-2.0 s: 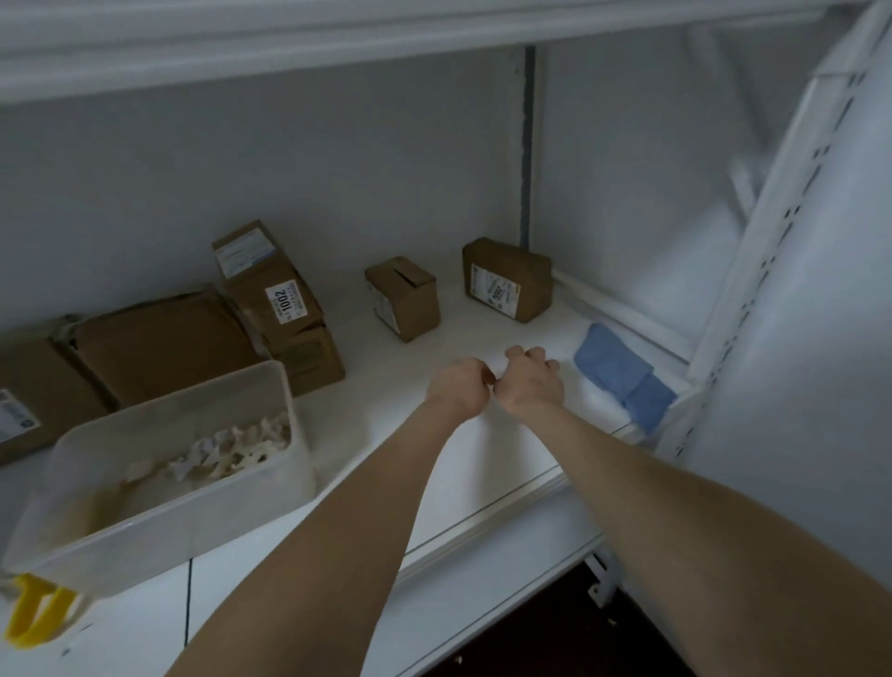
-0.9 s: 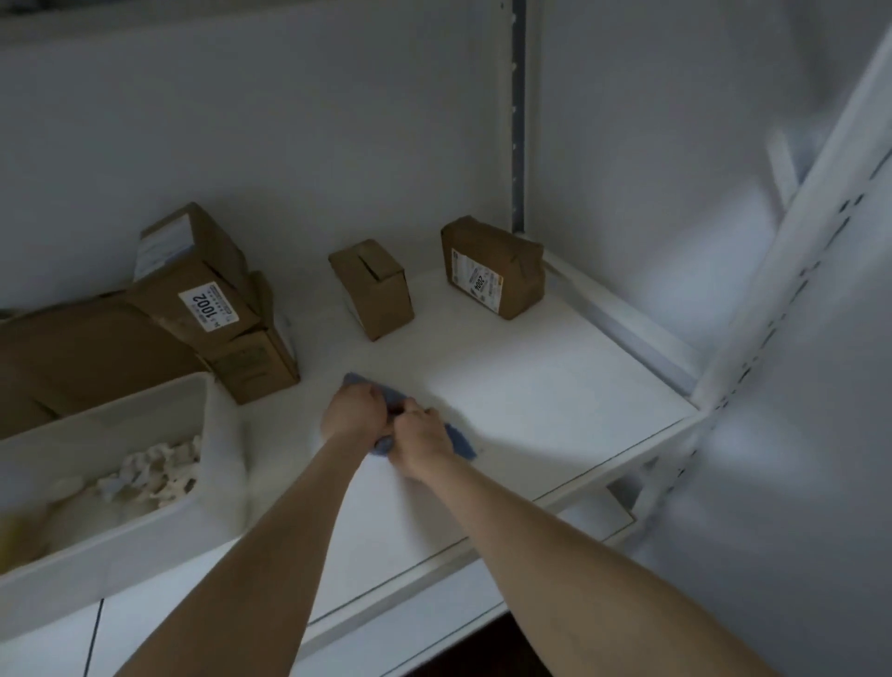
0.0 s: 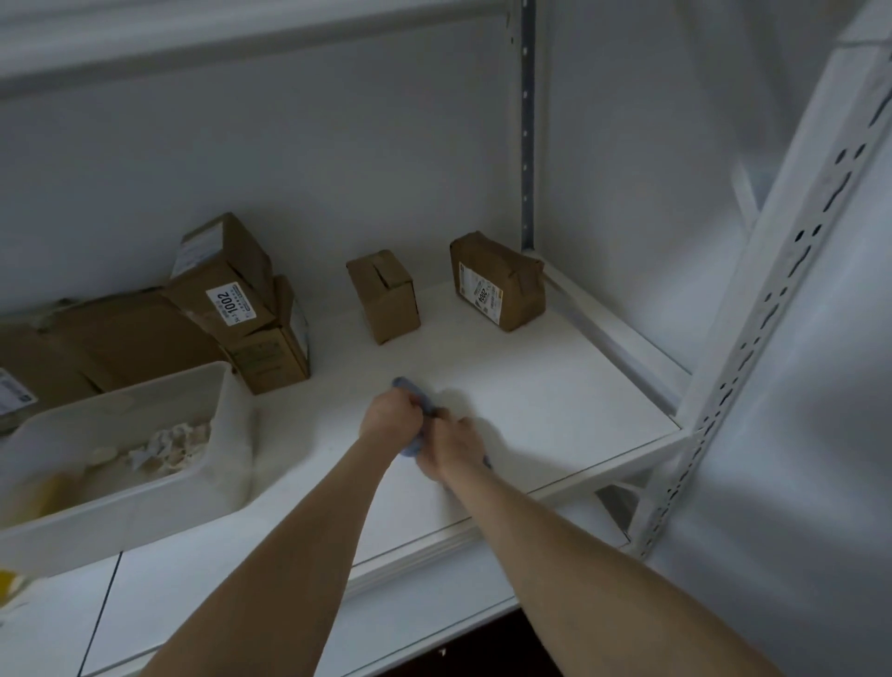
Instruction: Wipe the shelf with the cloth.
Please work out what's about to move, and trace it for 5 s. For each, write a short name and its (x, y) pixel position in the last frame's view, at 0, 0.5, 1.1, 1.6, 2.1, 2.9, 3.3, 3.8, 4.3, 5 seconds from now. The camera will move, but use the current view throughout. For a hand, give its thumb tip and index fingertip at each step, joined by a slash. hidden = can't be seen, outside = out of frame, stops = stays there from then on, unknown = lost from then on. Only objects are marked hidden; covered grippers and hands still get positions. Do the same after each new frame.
blue cloth: (422, 413) (537, 341) (427, 325) (427, 341) (440, 325) (348, 332) (345, 400) (447, 316) (415, 374) (439, 374)
small cardboard box with split top flaps: (385, 296) (385, 296) (386, 290) (359, 284) (371, 290) (333, 267) (349, 293) (346, 302) (388, 303) (394, 300)
small crumpled cardboard box with label: (498, 281) (498, 281) (464, 272) (468, 260) stops
left hand: (408, 400)/(409, 401) (429, 375)/(438, 359) (387, 327)/(373, 300) (394, 306)/(381, 270) (390, 296)/(356, 262) (346, 271)/(308, 251) (362, 292)/(319, 276) (358, 299)/(319, 280) (403, 298)/(363, 278) (376, 326)/(361, 309)
right hand: (423, 432)/(429, 417) (540, 364)/(550, 355) (444, 329)/(447, 321) (423, 347)/(431, 331) (421, 329)/(432, 316) (341, 343)/(329, 337) (365, 398)/(348, 401) (444, 324)/(439, 316) (429, 363)/(416, 368) (425, 380)/(430, 384)

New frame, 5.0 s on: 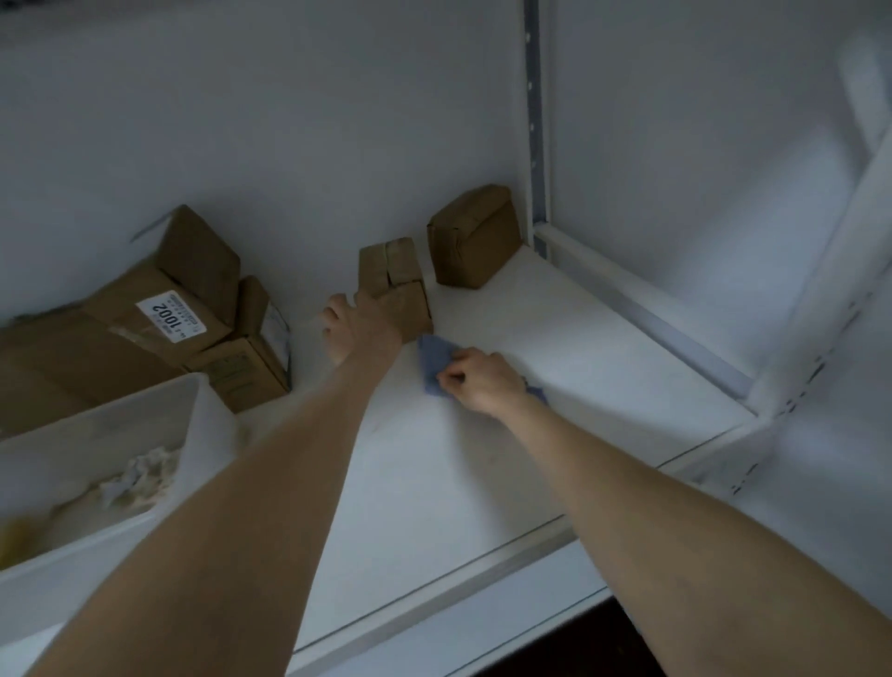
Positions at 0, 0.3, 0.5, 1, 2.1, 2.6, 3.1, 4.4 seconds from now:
blue cloth: (453, 368) (409, 445) (416, 446) (450, 422) (320, 494) (305, 522) (338, 512) (338, 512)
clear plastic tub with scraps: (105, 489) (105, 489) (105, 489) (105, 489) (105, 489) (105, 489) (125, 494) (434, 385)
left hand: (375, 318)/(356, 299) (368, 403)/(369, 378) (370, 414)/(367, 386) (325, 438)/(341, 409) (271, 442)/(276, 422) (240, 450)/(259, 425) outside (319, 415)/(319, 407)
right hand: (437, 377)/(443, 380) (381, 438)/(370, 433) (390, 427)/(384, 423) (445, 432)/(459, 417) (312, 477)/(303, 486) (278, 491)/(300, 479) (170, 468)/(190, 464) (447, 399)/(480, 391)

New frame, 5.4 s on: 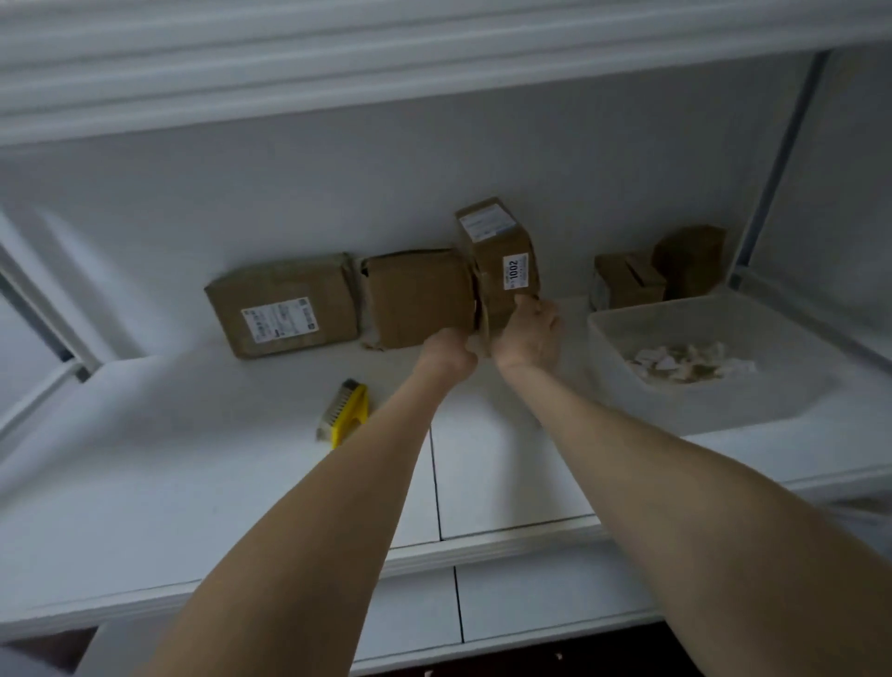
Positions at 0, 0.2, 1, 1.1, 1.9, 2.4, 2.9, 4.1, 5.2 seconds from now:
blue cloth: (600, 441) (600, 441) (600, 441) (600, 441) (600, 441) (600, 441) (600, 441) (503, 397) (431, 416)
yellow scrub brush: (347, 413) (347, 413) (359, 400) (384, 377) (840, 260) outside (888, 388) hidden (786, 396)
left hand: (464, 349)/(460, 341) (378, 367)/(369, 351) (366, 393)/(356, 395) (394, 371)/(382, 376) (814, 287)/(796, 287) (808, 333)/(786, 330) (772, 340)/(752, 341) (406, 398)/(415, 388) (397, 395)/(398, 403)
right hand: (512, 321)/(523, 299) (434, 362)/(445, 342) (382, 412)/(388, 417) (399, 387)/(412, 389) (839, 267)/(849, 291) (890, 358)/outside (887, 344)/(888, 336) (468, 393)/(479, 377) (435, 414)/(425, 415)

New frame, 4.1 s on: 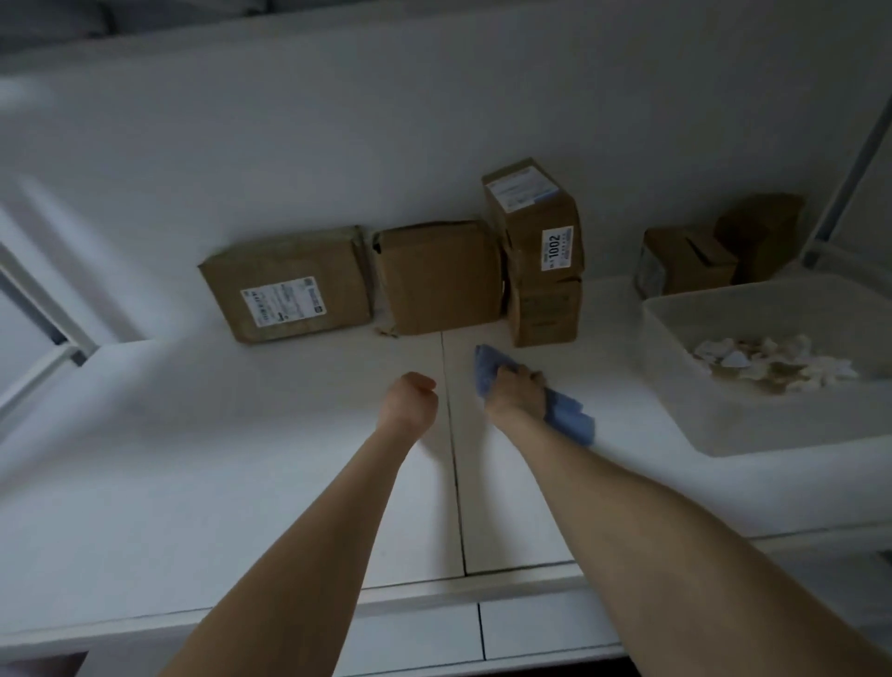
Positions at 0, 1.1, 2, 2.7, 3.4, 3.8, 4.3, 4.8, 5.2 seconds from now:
blue cloth: (535, 395) (453, 420) (414, 436) (404, 416) (455, 346) (361, 332) (339, 386) (391, 457) (419, 445)
left hand: (423, 397)/(433, 385) (413, 395)/(414, 403) (383, 420)/(390, 412) (365, 420)/(370, 407) (442, 346)/(447, 337) (330, 331)/(331, 329) (318, 389)/(319, 381) (360, 457)/(358, 451) (400, 453)/(418, 429)
right hand: (495, 391)/(508, 371) (458, 419)/(445, 418) (414, 443)/(413, 432) (404, 416)/(405, 406) (472, 332)/(477, 326) (363, 333)/(363, 321) (351, 385)/(338, 382) (418, 446)/(396, 443) (421, 437)/(418, 433)

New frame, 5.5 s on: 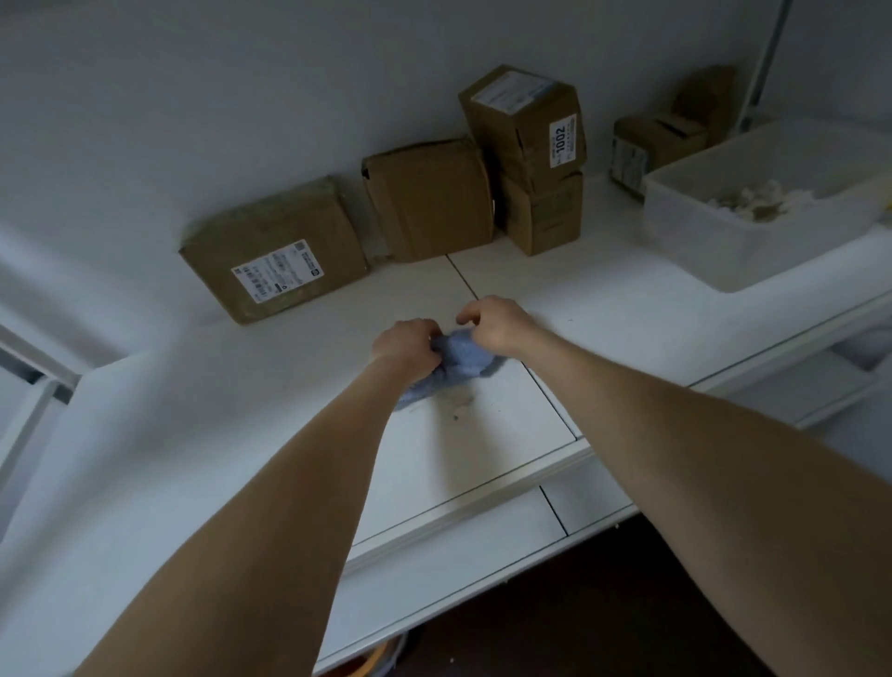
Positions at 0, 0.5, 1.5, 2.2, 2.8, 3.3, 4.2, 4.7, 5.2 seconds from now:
blue cloth: (457, 359) (328, 373) (307, 392) (116, 404) (265, 365) (101, 467) (187, 460) (108, 546) (323, 432)
left hand: (433, 349)/(437, 338) (306, 380)/(293, 372) (291, 378)/(305, 372) (118, 410)/(115, 415) (269, 370)/(276, 370) (110, 469)/(106, 474) (155, 472)/(165, 457) (128, 575)/(102, 550) (355, 448)/(346, 430)
right hand: (475, 325)/(460, 315) (354, 344)/(361, 330) (311, 345)/(328, 328) (218, 355)/(225, 343) (280, 337)/(293, 327) (235, 378)/(246, 365) (247, 401)/(256, 384) (229, 413)/(238, 398) (344, 363)/(354, 349)

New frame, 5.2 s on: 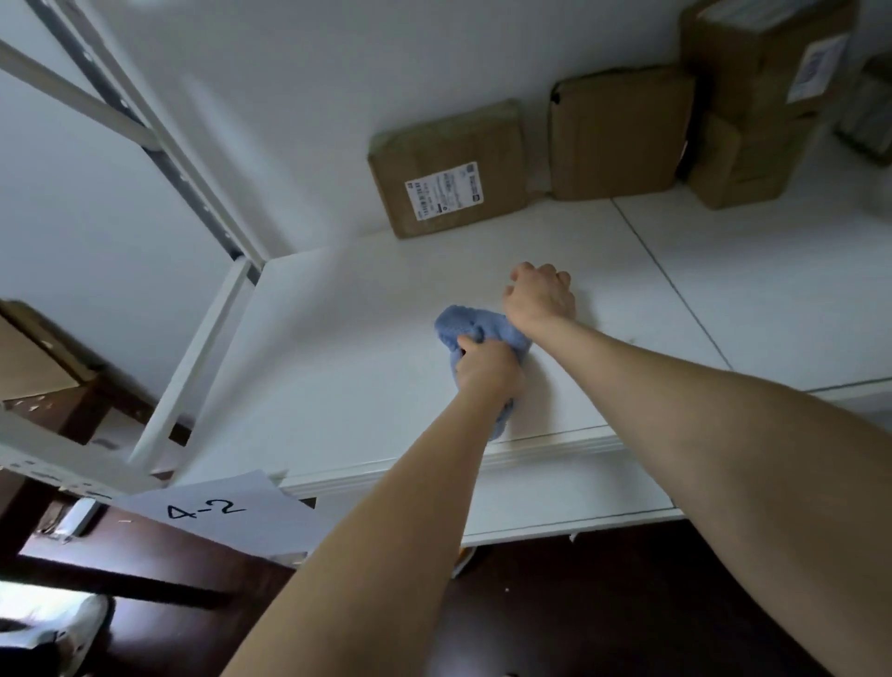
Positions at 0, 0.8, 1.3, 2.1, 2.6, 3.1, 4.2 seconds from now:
blue cloth: (479, 342) (508, 303) (425, 310) (551, 304) (453, 309) (583, 326) (466, 357)
left hand: (509, 362)/(497, 346) (516, 306)/(512, 302) (414, 302)/(408, 292) (543, 293)/(543, 264) (466, 319)/(462, 310) (569, 342)/(577, 315) (486, 378)/(457, 348)
right hand: (514, 282)/(521, 271) (593, 270)/(602, 262) (582, 265)/(587, 254) (638, 265)/(645, 253) (641, 283)/(646, 273) (647, 300)/(657, 291) (599, 292)/(597, 282)

